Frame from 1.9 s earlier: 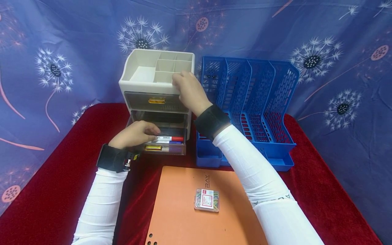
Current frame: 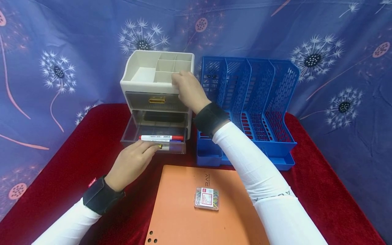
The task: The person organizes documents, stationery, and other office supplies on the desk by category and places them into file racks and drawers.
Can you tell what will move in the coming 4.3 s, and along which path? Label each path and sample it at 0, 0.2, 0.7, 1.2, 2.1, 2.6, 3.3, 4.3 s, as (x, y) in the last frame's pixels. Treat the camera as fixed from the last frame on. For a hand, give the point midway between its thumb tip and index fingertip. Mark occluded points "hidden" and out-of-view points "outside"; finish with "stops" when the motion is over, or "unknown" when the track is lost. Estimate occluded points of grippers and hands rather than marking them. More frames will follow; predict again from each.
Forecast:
translucent drawer with gold handle: (154, 139) (155, 139) (155, 138) (156, 134) (161, 123) (164, 119) (165, 119) (161, 118)
left hand: (158, 152) (158, 152) (158, 150) (161, 143) (165, 125) (166, 119) (167, 122) (169, 136)

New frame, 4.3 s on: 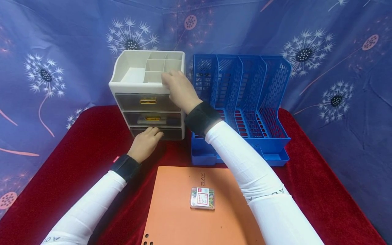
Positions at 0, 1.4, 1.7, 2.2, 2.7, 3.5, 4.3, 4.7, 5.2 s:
translucent drawer with gold handle: (159, 133) (160, 134) (160, 136) (157, 139) (154, 142) (151, 147) stops
left hand: (162, 136) (162, 136) (162, 138) (161, 144) (159, 149) (155, 157) (156, 161) (158, 160) (172, 156)

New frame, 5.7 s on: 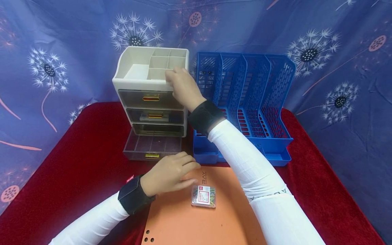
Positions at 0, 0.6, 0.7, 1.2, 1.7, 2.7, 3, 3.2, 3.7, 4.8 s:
small clear box of paper clips: (204, 196) (204, 196) (204, 196) (205, 199) (205, 200) (205, 199) (204, 192) (201, 184) (188, 162) (165, 138)
left hand: (201, 176) (214, 200) (214, 202) (213, 202) (211, 202) (212, 201) (211, 194) (207, 188) (194, 167) (168, 141)

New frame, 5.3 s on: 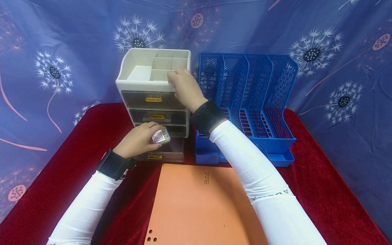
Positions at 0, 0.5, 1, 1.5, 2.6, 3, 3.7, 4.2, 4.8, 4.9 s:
left hand: (164, 138) (164, 139) (164, 140) (165, 142) (164, 142) (165, 141) (167, 154) (162, 159) stops

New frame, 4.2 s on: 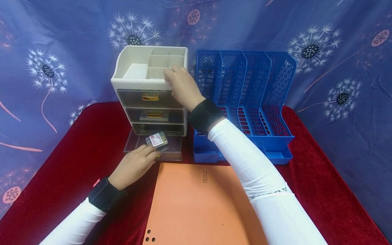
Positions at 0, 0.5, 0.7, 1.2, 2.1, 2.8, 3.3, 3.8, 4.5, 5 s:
translucent drawer with gold handle: (156, 149) (155, 150) (155, 149) (156, 149) (155, 146) (157, 142) (160, 139) (162, 135) (164, 131) (165, 131)
left hand: (159, 159) (158, 159) (158, 159) (158, 159) (158, 156) (161, 148) (163, 143) (164, 137) (165, 132) (164, 130)

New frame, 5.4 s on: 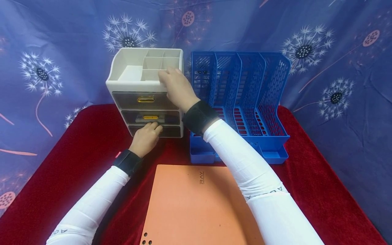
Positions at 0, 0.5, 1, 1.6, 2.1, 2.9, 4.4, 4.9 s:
orange folder: (202, 210) (202, 210) (202, 210) (202, 210) (202, 210) (202, 210) (204, 207) (204, 201)
left hand: (161, 132) (159, 136) (155, 142) (153, 148) (156, 162) (155, 188) (157, 194) (155, 185)
right hand: (168, 86) (168, 86) (168, 84) (173, 89) (197, 132) (248, 186) (257, 194) (257, 188)

